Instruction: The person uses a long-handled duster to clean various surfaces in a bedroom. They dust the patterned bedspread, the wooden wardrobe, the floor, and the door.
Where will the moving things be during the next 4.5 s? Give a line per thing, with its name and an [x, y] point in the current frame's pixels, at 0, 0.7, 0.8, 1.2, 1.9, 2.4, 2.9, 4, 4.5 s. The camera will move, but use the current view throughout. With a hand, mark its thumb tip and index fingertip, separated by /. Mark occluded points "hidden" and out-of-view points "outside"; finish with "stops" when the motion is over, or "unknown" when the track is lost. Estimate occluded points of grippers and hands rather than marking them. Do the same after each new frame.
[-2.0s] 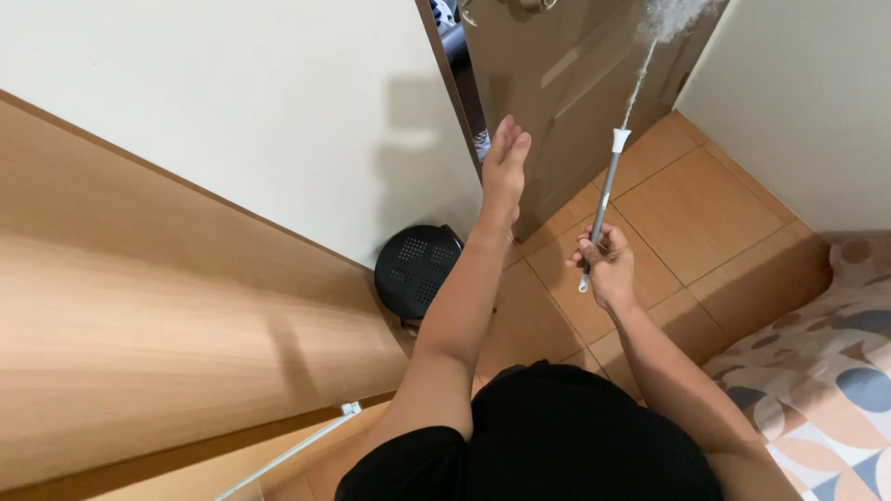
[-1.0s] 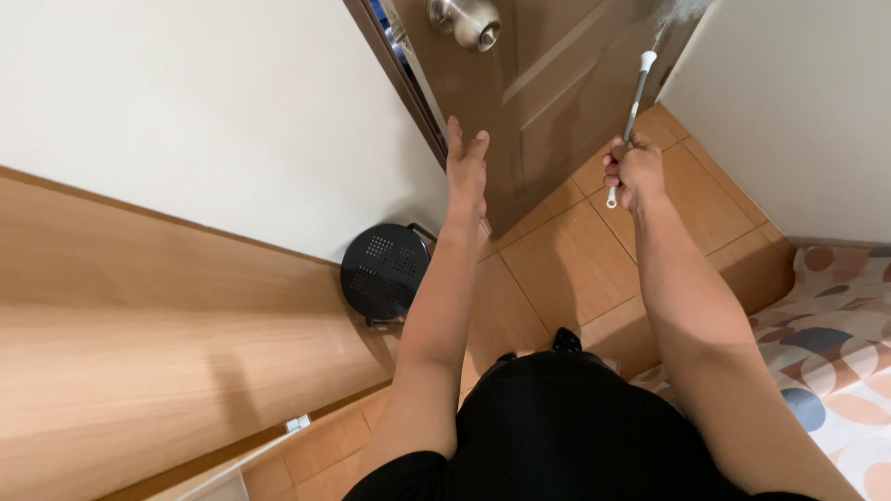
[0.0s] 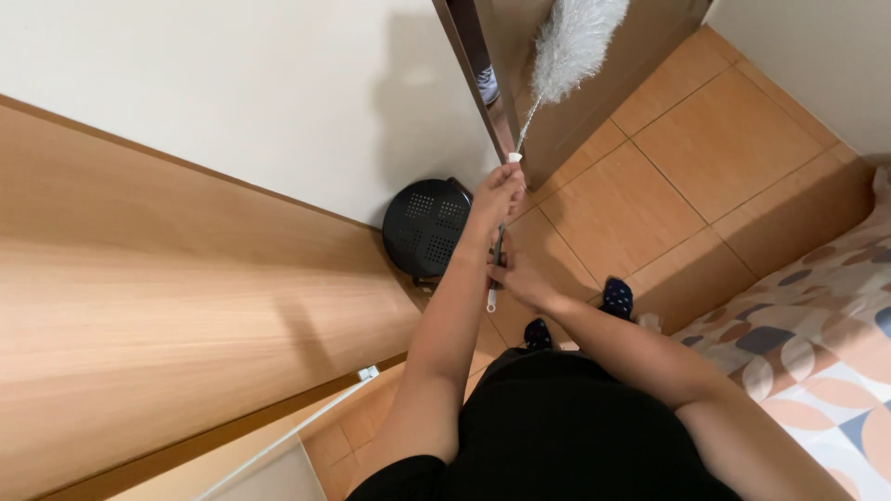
long-handled grey fluffy duster: [515, 156] [542, 158] [548, 150] [646, 37] outside [711, 15] [707, 16] [512, 176] [523, 218]
left hand: [520, 175]/[521, 168] [543, 177]/[541, 168] [548, 171]/[545, 162] [578, 124]/[572, 120] [611, 83]/[605, 83] [610, 94]/[605, 96] [596, 136]/[592, 135] [499, 201]/[506, 198] [521, 243]/[525, 233]
right hand: [487, 267]/[490, 235] [516, 252]/[517, 235] [524, 242]/[525, 226] [628, 134]/[620, 137] [714, 45]/[708, 43] [710, 77]/[701, 79] [704, 83]/[702, 68] [501, 279]/[508, 257] [512, 319]/[519, 286]

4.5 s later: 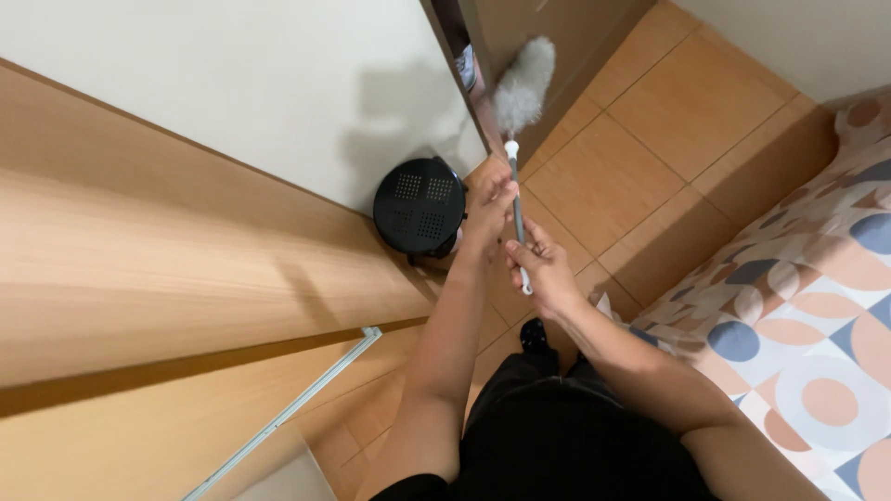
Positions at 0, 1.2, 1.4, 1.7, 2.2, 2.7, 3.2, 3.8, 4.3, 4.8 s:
long-handled grey fluffy duster: [511, 147] [603, 60] [603, 49] outside outside outside outside outside outside outside
left hand: [512, 183]/[513, 176] [643, 149]/[611, 118] [627, 98]/[590, 73] outside outside outside outside outside outside outside
right hand: [510, 245]/[514, 217] [656, 177]/[659, 144] [646, 154]/[648, 126] [625, 88]/[627, 56] outside outside outside outside unknown

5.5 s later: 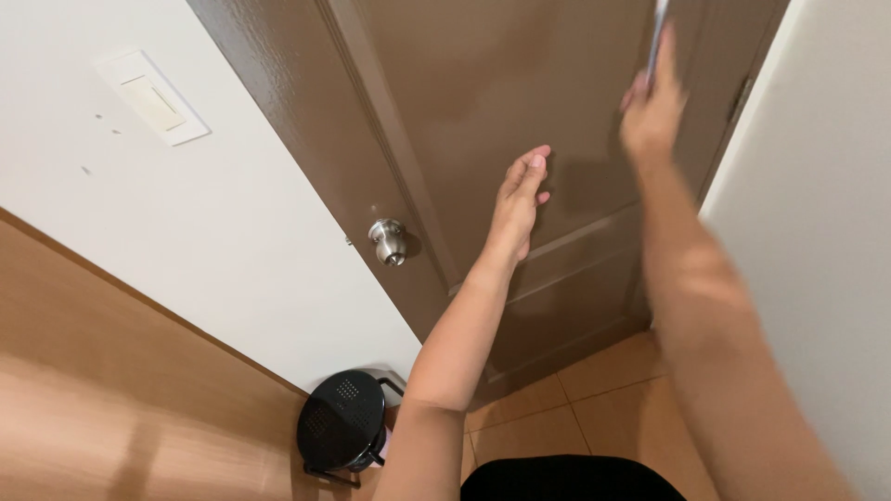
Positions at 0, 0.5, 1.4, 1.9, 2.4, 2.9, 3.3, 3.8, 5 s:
long-handled grey fluffy duster: [660, 17] [637, 173] [544, 303] [513, 301] [516, 291] [501, 353] [452, 351] [351, 386] [337, 397]
left hand: [537, 158]/[550, 151] [538, 199]/[550, 195] [453, 295]/[470, 296] [444, 324]/[463, 322] [451, 354]/[467, 352] [426, 378]/[441, 377] [410, 385]/[427, 384] [339, 398]/[353, 397] [324, 418]/[337, 408]
right hand: [640, 81]/[667, 29] [602, 268]/[624, 238] [512, 343]/[515, 337] [478, 367]/[484, 351] [474, 366]/[491, 344] [467, 408]/[468, 407] [405, 426]/[417, 403] [289, 464]/[326, 427] [271, 495]/[305, 454]

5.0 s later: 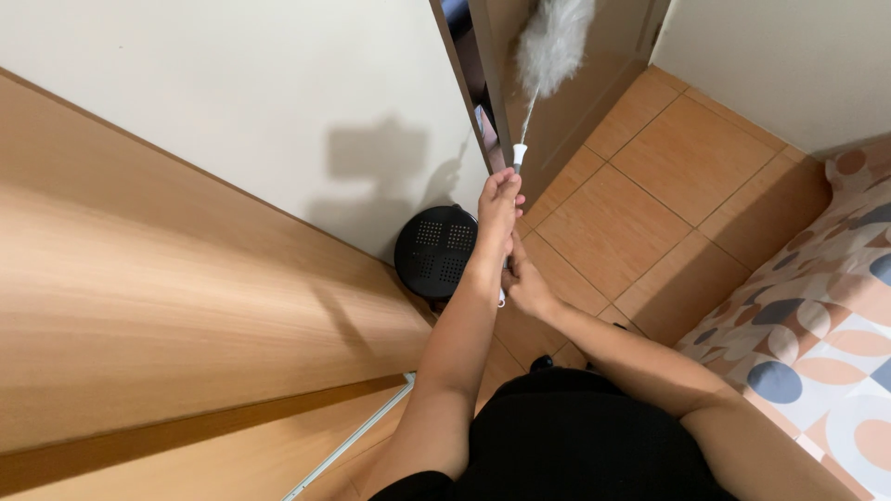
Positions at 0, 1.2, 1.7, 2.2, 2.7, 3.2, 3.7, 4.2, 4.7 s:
long-handled grey fluffy duster: [519, 152] [651, 56] [612, 16] [585, 8] [581, 15] [599, 37] [619, 100] [721, 54] [759, 52]
left hand: [517, 178]/[514, 172] [522, 15]/[521, 8] outside outside outside outside outside [566, 54]/[558, 51] [548, 151]/[546, 148]
right hand: [499, 273]/[510, 224] [642, 102]/[640, 94] [608, 65]/[606, 53] [580, 53]/[578, 38] [577, 59]/[575, 44] [597, 80]/[595, 65] [612, 135]/[613, 138] [714, 100]/[706, 101] [746, 86]/[742, 60]

